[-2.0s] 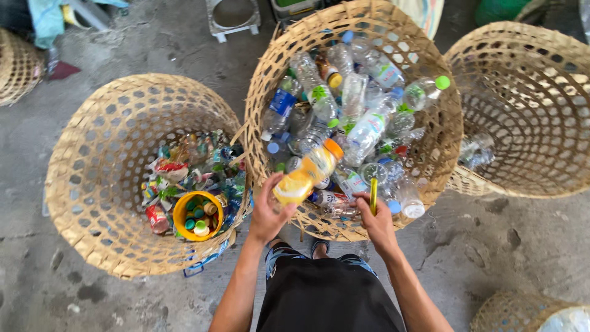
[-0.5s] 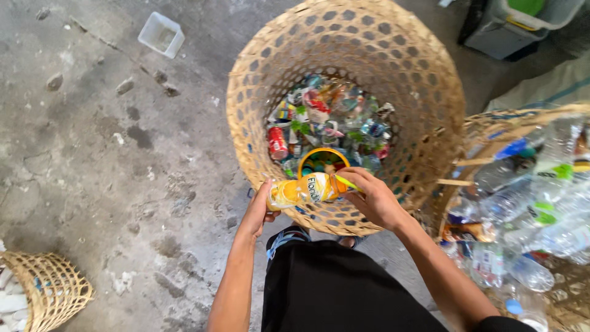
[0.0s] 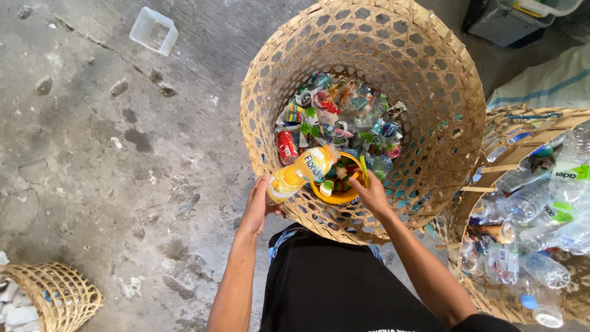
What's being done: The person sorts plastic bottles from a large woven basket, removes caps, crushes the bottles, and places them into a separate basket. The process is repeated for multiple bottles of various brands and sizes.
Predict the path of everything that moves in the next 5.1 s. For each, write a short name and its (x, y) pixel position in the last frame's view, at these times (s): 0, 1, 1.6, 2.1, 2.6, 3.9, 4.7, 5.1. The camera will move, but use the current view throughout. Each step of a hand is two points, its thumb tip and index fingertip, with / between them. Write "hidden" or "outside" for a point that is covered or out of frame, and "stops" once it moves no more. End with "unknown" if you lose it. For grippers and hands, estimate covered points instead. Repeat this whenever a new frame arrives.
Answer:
clear plastic Floridina juice bottle: (301, 173) (441, 230) outside outside outside outside outside outside
orange bottle cap: (355, 176) (339, 186) (339, 186) (339, 186) hidden hidden hidden hidden
yellow Floridina bottle label: (299, 174) (438, 232) outside outside outside outside outside outside
yellow utility knife: (364, 171) (478, 239) outside outside outside outside outside outside
left hand: (265, 177)/(279, 180) (419, 268)/(414, 223) outside/(555, 306) outside outside outside outside outside
right hand: (350, 179)/(356, 170) (448, 241)/(469, 214) outside outside outside outside outside outside

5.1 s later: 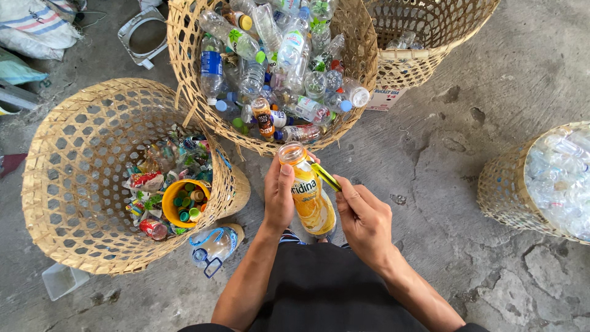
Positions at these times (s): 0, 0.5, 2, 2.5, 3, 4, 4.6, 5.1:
clear plastic Floridina juice bottle: (306, 191) (299, 188) (258, 156) (253, 150) (305, 161) (346, 73) (379, 65) (451, 69)
yellow Floridina bottle label: (308, 196) (299, 194) (259, 160) (252, 150) (306, 164) (346, 67) (381, 59) (441, 53)
yellow utility knife: (328, 179) (323, 178) (311, 188) (331, 182) (350, 177) (395, 84) (425, 65) (485, 66)
left hand: (286, 164)/(304, 153) (286, 164)/(299, 153) (219, 133)/(243, 122) (198, 134)/(222, 117) (266, 136)/(294, 124) (317, 41)/(341, 35) (352, 35)/(373, 30) (422, 37)/(429, 40)
right hand: (337, 192)/(337, 176) (334, 193)/(331, 175) (324, 204)/(320, 187) (343, 196)/(340, 180) (338, 192)/(335, 172) (383, 81)/(374, 101) (412, 65)/(397, 75) (466, 66)/(450, 66)

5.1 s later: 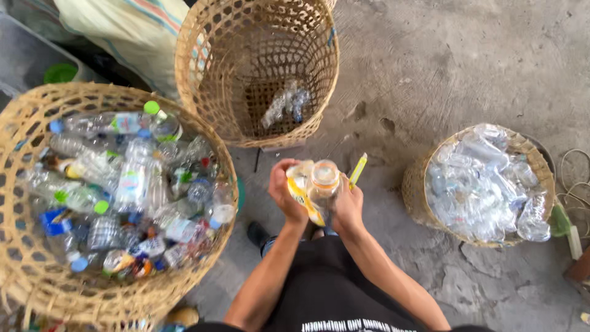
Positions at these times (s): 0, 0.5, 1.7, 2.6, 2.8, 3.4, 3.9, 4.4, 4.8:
clear plastic Floridina juice bottle: (324, 187) (327, 174) outside outside outside outside outside outside outside
yellow Floridina bottle label: (301, 190) (309, 176) outside outside outside outside outside stops
yellow utility knife: (358, 171) (361, 166) outside outside outside outside outside outside outside
left hand: (278, 175)/(292, 165) (328, 192)/(296, 159) outside outside outside outside outside/(28, 329) outside/(75, 331) outside
right hand: (341, 174)/(326, 174) (349, 170)/(337, 174) outside outside outside outside outside outside outside

